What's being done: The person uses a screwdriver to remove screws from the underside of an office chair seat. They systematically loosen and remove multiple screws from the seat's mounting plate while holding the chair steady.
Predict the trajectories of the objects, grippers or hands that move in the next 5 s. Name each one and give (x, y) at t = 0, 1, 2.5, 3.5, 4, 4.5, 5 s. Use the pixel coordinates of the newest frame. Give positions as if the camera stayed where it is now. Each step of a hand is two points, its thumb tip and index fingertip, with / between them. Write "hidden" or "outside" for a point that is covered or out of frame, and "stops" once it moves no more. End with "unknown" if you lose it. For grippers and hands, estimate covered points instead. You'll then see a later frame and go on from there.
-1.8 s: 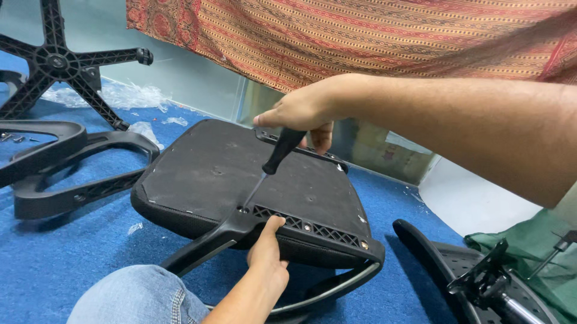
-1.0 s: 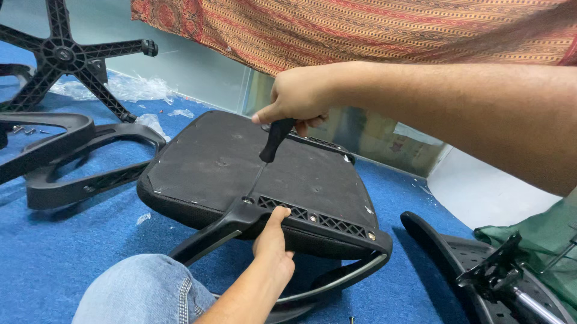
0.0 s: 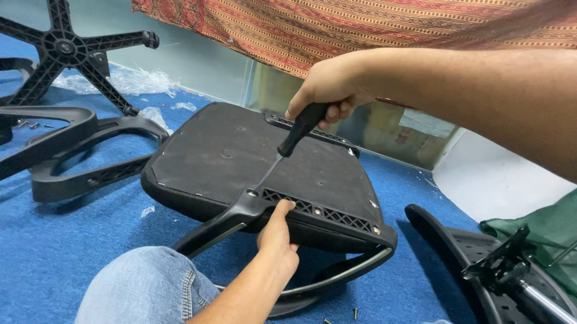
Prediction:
black-handled screwdriver: (288, 145) (268, 142) (276, 137) (266, 143) (280, 137) (273, 142) (405, 261)
right hand: (291, 117)/(311, 124) (282, 137)/(273, 130) (276, 118)/(295, 116) (275, 137)/(258, 130) (271, 114)/(309, 115) (297, 129)/(277, 111) (401, 207)/(403, 207)

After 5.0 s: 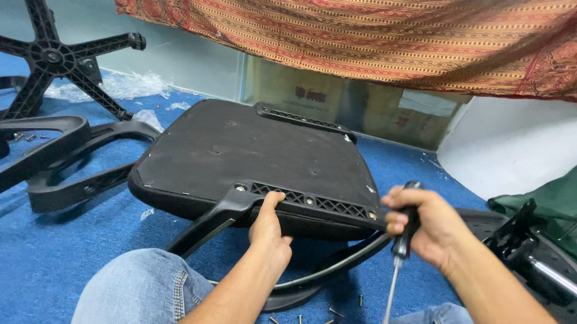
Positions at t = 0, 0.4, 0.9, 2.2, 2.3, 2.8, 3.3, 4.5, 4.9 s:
black-handled screwdriver: (401, 248) (330, 276) (321, 269) (397, 156) (398, 155) (393, 156) (387, 158) (373, 163) (381, 167)
left hand: (282, 194)/(280, 206) (276, 193)/(276, 200) (323, 205)/(330, 224) (318, 203)/(316, 213) (319, 204)/(316, 213) (318, 204)/(316, 213) (319, 205)/(316, 216) (313, 209)/(313, 216) (313, 209)/(312, 215)
right hand: (394, 194)/(396, 194) (358, 214)/(346, 228) (344, 206)/(333, 224) (419, 120)/(426, 107) (419, 118)/(424, 104) (417, 119)/(416, 100) (425, 97)/(405, 103) (402, 100)/(385, 113) (422, 107)/(397, 114)

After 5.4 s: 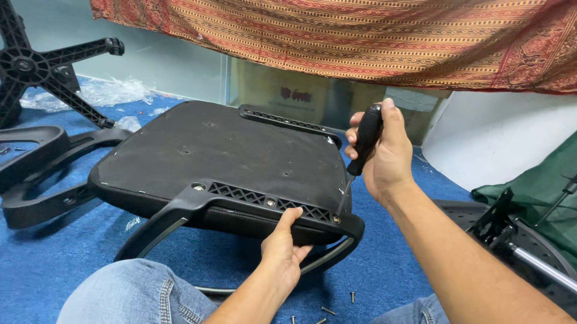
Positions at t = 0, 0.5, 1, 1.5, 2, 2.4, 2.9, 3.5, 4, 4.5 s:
black-handled screwdriver: (357, 164) (352, 163) (359, 168) (356, 167) (345, 172) (347, 171) (355, 167) (350, 166) (362, 167) (359, 168)
right hand: (390, 103)/(374, 110) (377, 107)/(355, 117) (365, 119)/(370, 117) (376, 113)/(367, 115) (376, 118)/(339, 125) (378, 117)/(342, 129) (390, 115)/(358, 125) (374, 117)/(353, 124) (376, 119)/(371, 118) (404, 110)/(354, 132)

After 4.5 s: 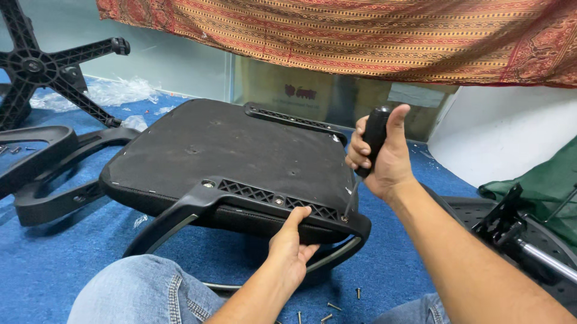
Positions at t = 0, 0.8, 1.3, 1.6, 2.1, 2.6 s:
right hand: (409, 108)/(359, 130) (398, 99)/(365, 113) (397, 106)/(372, 114) (396, 105)/(362, 110) (405, 108)/(365, 122) (385, 94)/(363, 118)

